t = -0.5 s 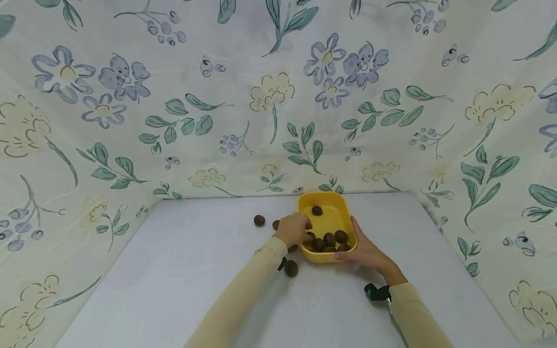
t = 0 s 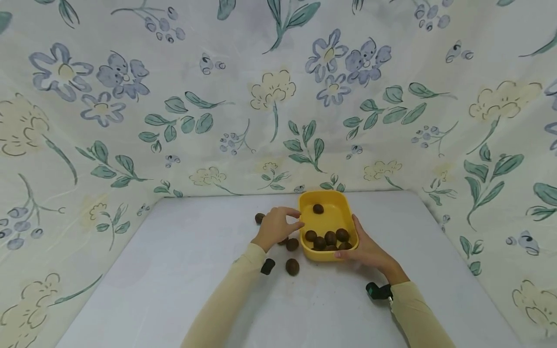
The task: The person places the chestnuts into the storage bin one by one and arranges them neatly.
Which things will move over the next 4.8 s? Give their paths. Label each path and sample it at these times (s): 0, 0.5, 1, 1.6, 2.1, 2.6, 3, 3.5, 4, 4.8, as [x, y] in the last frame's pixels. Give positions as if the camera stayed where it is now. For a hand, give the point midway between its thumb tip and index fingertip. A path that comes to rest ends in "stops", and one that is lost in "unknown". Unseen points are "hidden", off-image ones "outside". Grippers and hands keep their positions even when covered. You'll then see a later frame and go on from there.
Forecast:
brown chestnut: [259, 218] [259, 218] [259, 218] [260, 217] [260, 216] [264, 217] [270, 215] [282, 216] [295, 220] [309, 233]
left hand: [288, 218] [256, 208] [242, 211] [248, 216] [249, 216] [252, 215] [259, 214] [269, 215] [282, 219] [297, 231]

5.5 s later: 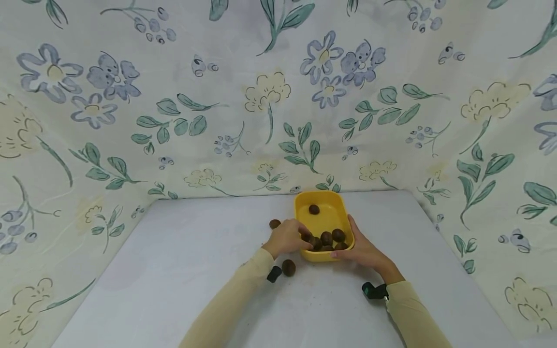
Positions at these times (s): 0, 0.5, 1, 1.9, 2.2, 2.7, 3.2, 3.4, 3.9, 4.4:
left hand: [297, 240] [297, 241] [297, 241] [298, 239] [290, 224] [266, 215] [264, 223] [264, 228] [266, 237] [265, 239]

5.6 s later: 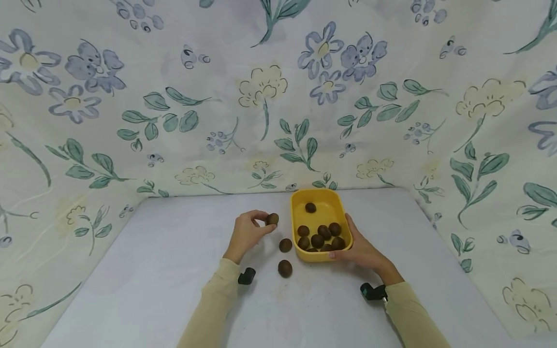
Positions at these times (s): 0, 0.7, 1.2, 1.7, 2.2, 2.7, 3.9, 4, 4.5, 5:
brown chestnut: [272, 219] [282, 208] [295, 206] [300, 212] [304, 218] [304, 220] [313, 219] stops
left hand: [259, 220] [268, 209] [281, 207] [286, 211] [289, 219] [288, 221] [262, 200] [257, 201] [254, 219] [258, 222]

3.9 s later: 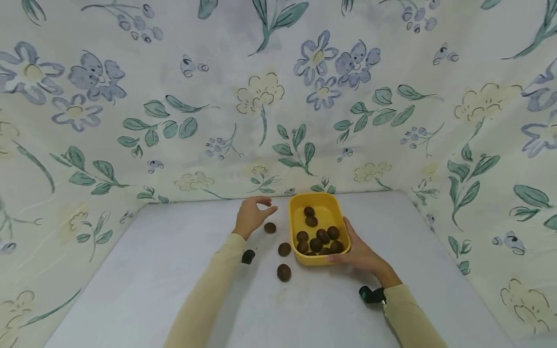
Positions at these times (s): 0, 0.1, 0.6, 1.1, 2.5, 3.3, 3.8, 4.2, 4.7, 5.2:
brown chestnut: [270, 228] [270, 228] [270, 228] [270, 229] [272, 217] [293, 214] [305, 221] [308, 228] [309, 233] [310, 235]
left hand: [261, 204] [256, 205] [253, 222] [257, 226] [259, 215] [280, 214] [291, 220] [294, 226] [296, 231] [296, 233]

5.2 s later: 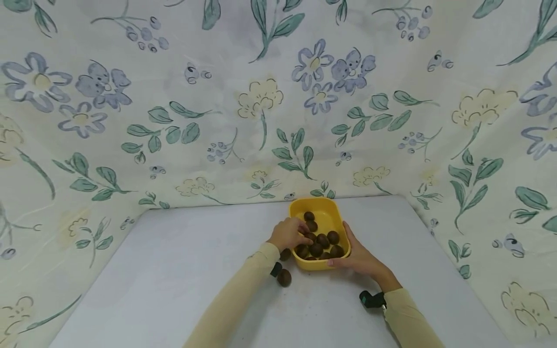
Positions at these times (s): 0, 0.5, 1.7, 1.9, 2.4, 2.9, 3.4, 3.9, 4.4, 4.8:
brown chestnut: [285, 254] [285, 254] [285, 254] [285, 254] [285, 254] [284, 254] [284, 255] [285, 256] [285, 249] [284, 239]
left hand: [297, 236] [296, 238] [272, 228] [266, 234] [264, 250] [270, 251] [271, 254] [272, 256] [272, 250] [271, 238]

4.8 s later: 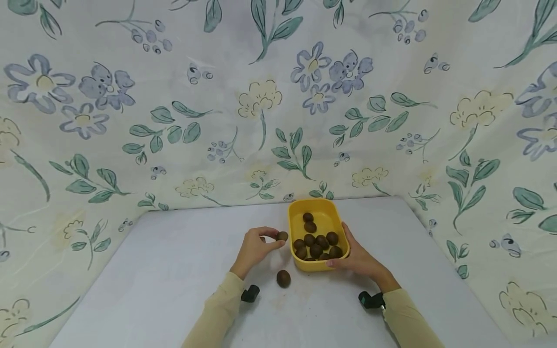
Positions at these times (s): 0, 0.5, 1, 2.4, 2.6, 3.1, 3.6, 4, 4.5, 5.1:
brown chestnut: [282, 237] [284, 223] [293, 221] [300, 230] [300, 230] stops
left hand: [269, 236] [271, 222] [279, 220] [286, 231] [286, 231] [286, 232] [286, 232] [285, 234] [287, 227] [262, 232]

